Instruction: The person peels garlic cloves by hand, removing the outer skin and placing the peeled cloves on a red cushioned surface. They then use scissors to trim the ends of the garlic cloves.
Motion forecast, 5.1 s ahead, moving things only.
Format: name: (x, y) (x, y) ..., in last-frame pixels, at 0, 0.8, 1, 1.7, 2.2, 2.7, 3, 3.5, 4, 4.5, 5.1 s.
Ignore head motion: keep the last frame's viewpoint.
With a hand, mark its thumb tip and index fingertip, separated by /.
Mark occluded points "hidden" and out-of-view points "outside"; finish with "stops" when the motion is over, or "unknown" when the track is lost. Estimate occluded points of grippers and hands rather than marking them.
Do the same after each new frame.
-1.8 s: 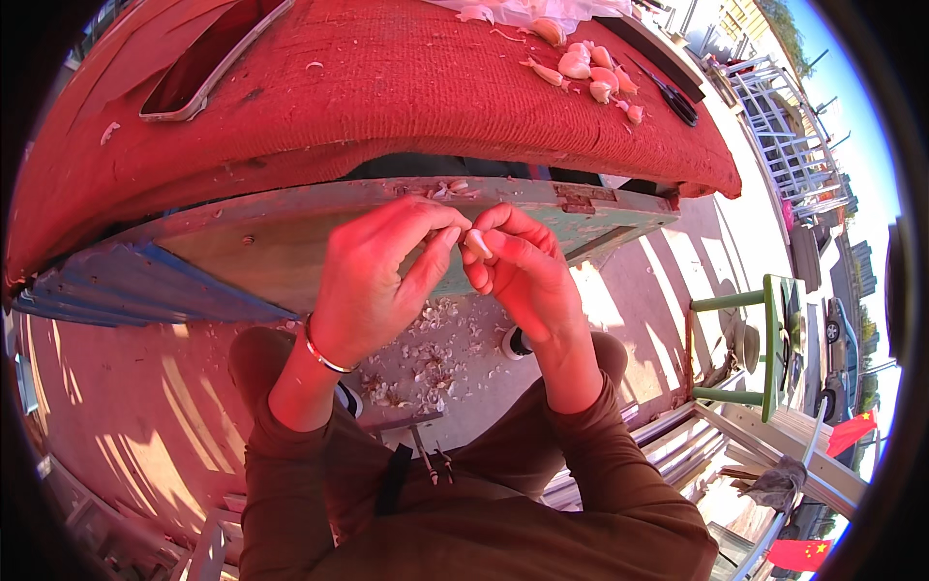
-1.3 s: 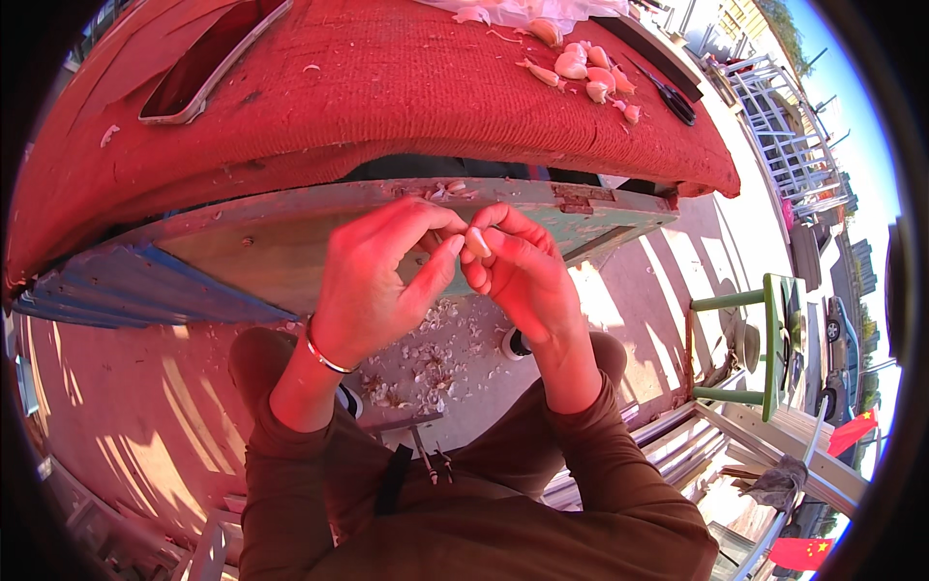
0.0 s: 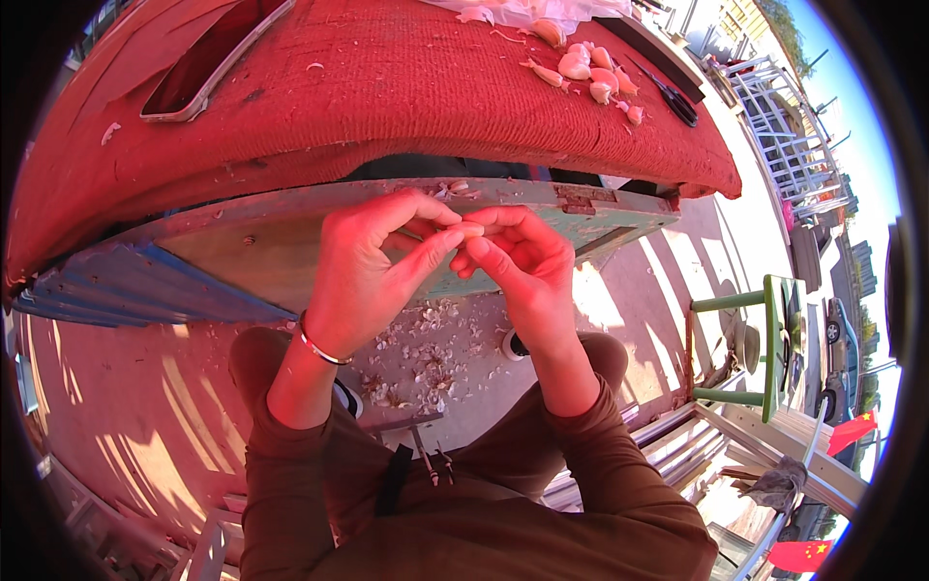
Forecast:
garlic clove: (470, 231) (463, 237) (461, 241) (458, 232) (448, 237) (402, 287) (372, 330) (414, 367) (416, 386) (421, 409) (423, 407)
small black-handled scissors: (668, 93) (668, 93) (668, 93) (668, 93) (668, 93) (668, 93) (668, 93) (650, 82) (668, 225) (459, 427) (458, 435)
left hand: (455, 235)/(452, 223) (446, 237)/(438, 233) (435, 237)/(429, 230) (448, 230)/(460, 210) (443, 240)/(446, 211) (398, 283)/(402, 260) (365, 329)/(369, 306) (403, 370)/(414, 342) (402, 390)/(413, 358) (418, 412)/(417, 386) (421, 414)/(420, 388)
right hand: (476, 240)/(466, 218) (464, 251)/(462, 228) (463, 257)/(462, 228) (464, 251)/(461, 224) (468, 256)/(476, 240) (458, 295)/(475, 288) (674, 143)/(684, 136) (663, 95)/(664, 84) (654, 257)/(659, 213) (470, 458)/(467, 418) (467, 461)/(464, 423)

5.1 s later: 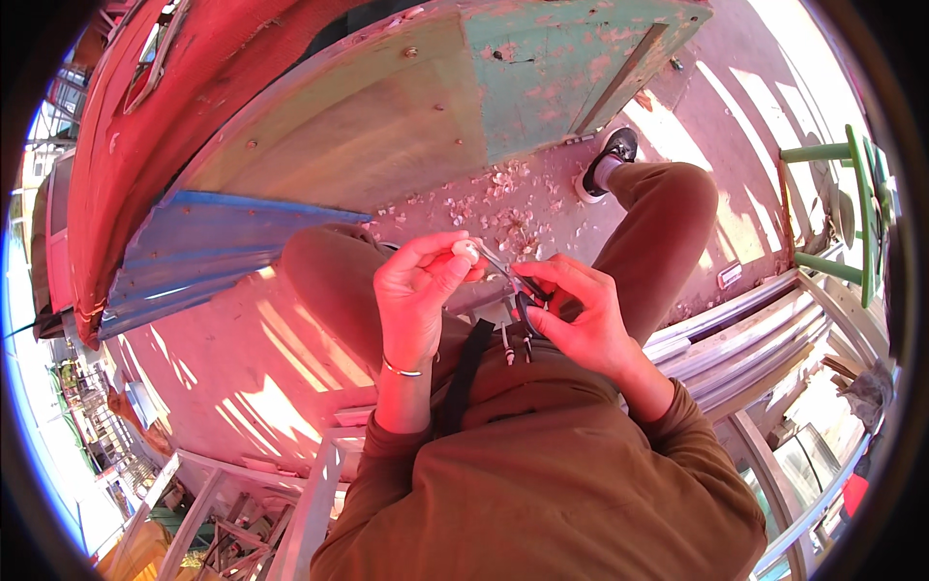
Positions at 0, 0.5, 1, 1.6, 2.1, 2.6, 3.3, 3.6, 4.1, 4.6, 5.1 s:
small black-handled scissors: (515, 282) (515, 285) (516, 281) (508, 281) (511, 283) (511, 279) (510, 282) (531, 255) (530, 248) (520, 269) (522, 267)
right hand: (531, 313)/(518, 266) (527, 317)/(516, 273) (530, 312)/(517, 269) (527, 312)/(515, 269) (525, 313)/(513, 272) (528, 308)/(518, 263) (521, 305)/(509, 270) (528, 281)/(525, 243) (529, 282)/(524, 233) (537, 298)/(524, 250) (541, 298)/(526, 251)

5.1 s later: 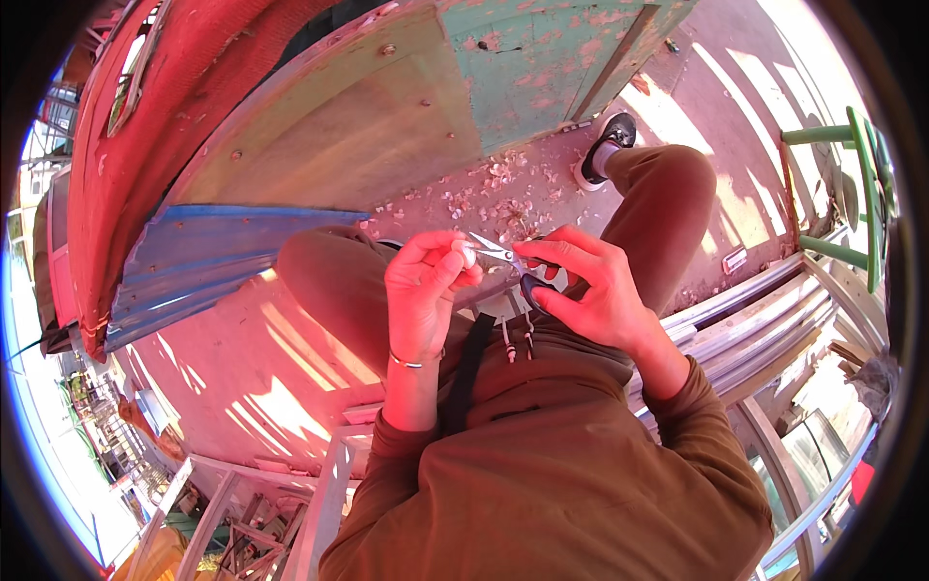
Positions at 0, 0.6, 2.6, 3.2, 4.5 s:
left hand: (449, 257)/(456, 234) (453, 254)/(454, 233) (456, 266)/(465, 243) (467, 269)/(471, 243) (464, 258)/(461, 228)

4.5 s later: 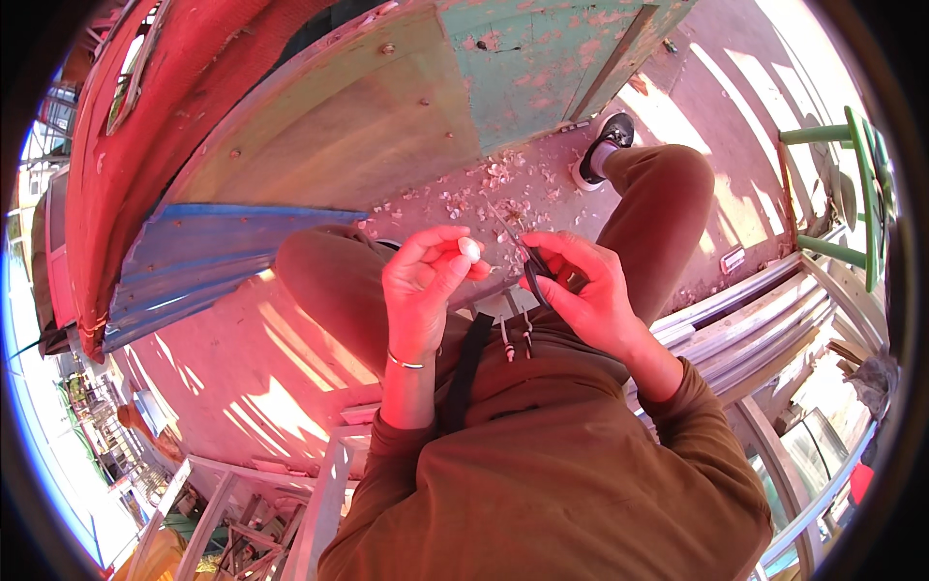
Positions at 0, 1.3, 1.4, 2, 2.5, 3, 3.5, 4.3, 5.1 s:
small black-handled scissors: (528, 256) (512, 270) (512, 269) (511, 271) (512, 271) (519, 267) (525, 254) (522, 261) (527, 255)
left hand: (462, 257)/(459, 227) (458, 259)/(447, 229) (457, 259)/(446, 230) (462, 260)/(447, 229) (454, 253)/(449, 227) (462, 265)/(456, 236) (482, 264)/(468, 242) (459, 261)/(468, 231) (462, 256)/(462, 224)
right hand: (535, 290)/(522, 239) (528, 296)/(517, 251) (528, 294)/(517, 251) (526, 301)/(514, 256) (534, 301)/(518, 251) (537, 296)/(520, 254) (524, 277)/(517, 233) (537, 285)/(526, 239) (546, 287)/(530, 242)

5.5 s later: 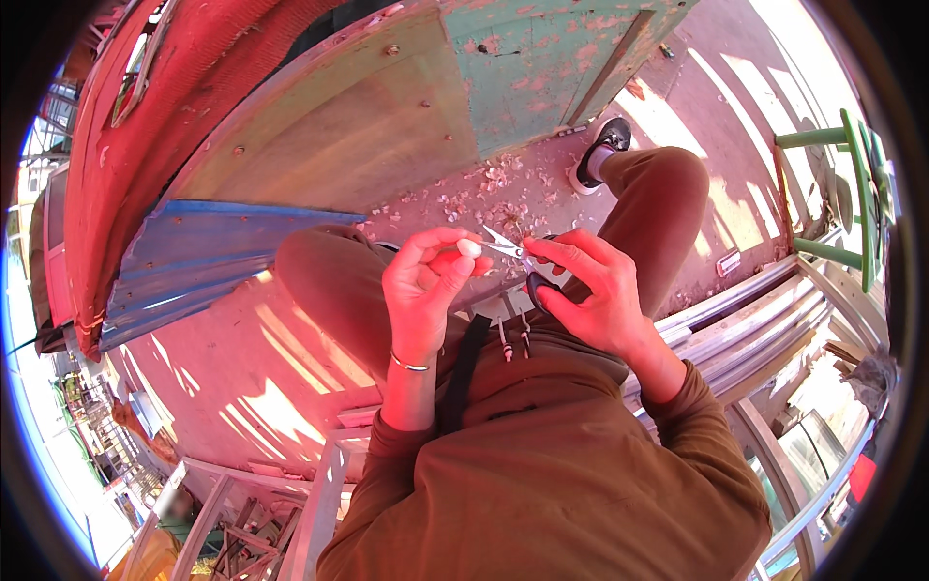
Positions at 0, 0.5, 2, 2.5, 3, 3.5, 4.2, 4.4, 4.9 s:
garlic clove: (469, 248) (454, 255) (471, 246) (468, 252) (427, 276) (394, 302) (392, 293) (402, 287) (420, 270)
small black-handled scissors: (525, 259) (522, 267) (514, 271) (512, 276) (490, 292) (448, 325) (440, 313) (451, 303) (470, 293)
left hand: (465, 257)/(458, 230) (446, 244)/(459, 232) (472, 251)/(464, 234) (467, 262)/(459, 239) (426, 285)/(423, 261) (395, 315)/(382, 284) (391, 310)/(383, 276) (402, 304)/(395, 269) (420, 286)/(414, 252)
right hand: (541, 289)/(529, 244) (535, 294)/(525, 252) (526, 296)/(519, 261) (524, 302)/(513, 262) (501, 325)/(486, 284) (471, 345)/(439, 314) (467, 337)/(436, 301) (475, 333)/(450, 292) (495, 319)/(471, 277)

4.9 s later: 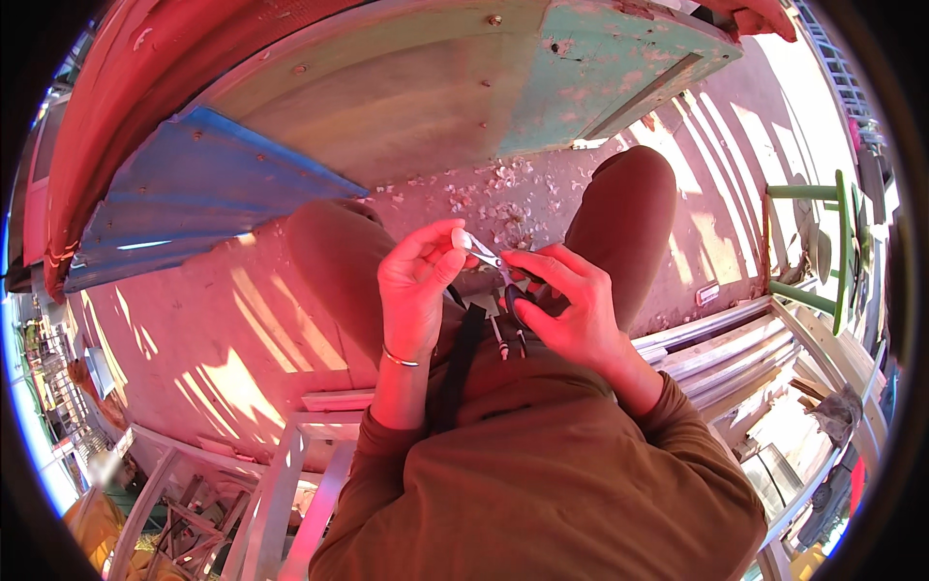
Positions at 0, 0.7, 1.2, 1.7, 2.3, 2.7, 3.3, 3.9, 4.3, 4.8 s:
garlic clove: (460, 238) (472, 237) (478, 240) (482, 247) (493, 247) (496, 246) (500, 255) (486, 249) stops
small black-handled scissors: (504, 270) (519, 267) (523, 268) (536, 251) (543, 246) (543, 219) (567, 193) (542, 225) (543, 248) (527, 267)
left hand: (458, 254)/(455, 220) (465, 248)/(468, 219) (470, 250)/(473, 221) (478, 256)/(480, 228) (491, 255)/(487, 228) (494, 258)/(489, 228) (500, 265)/(495, 234) (471, 257)/(487, 225) (467, 248)/(482, 224) (472, 248)/(483, 227)
right hand: (522, 301)/(510, 254) (530, 296)/(524, 248) (535, 294)/(529, 250) (549, 278)/(542, 241) (538, 258)/(543, 240) (541, 260)/(543, 253) (536, 244)/(544, 244) (564, 241)/(537, 264) (546, 280)/(537, 239) (539, 297)/(526, 244)

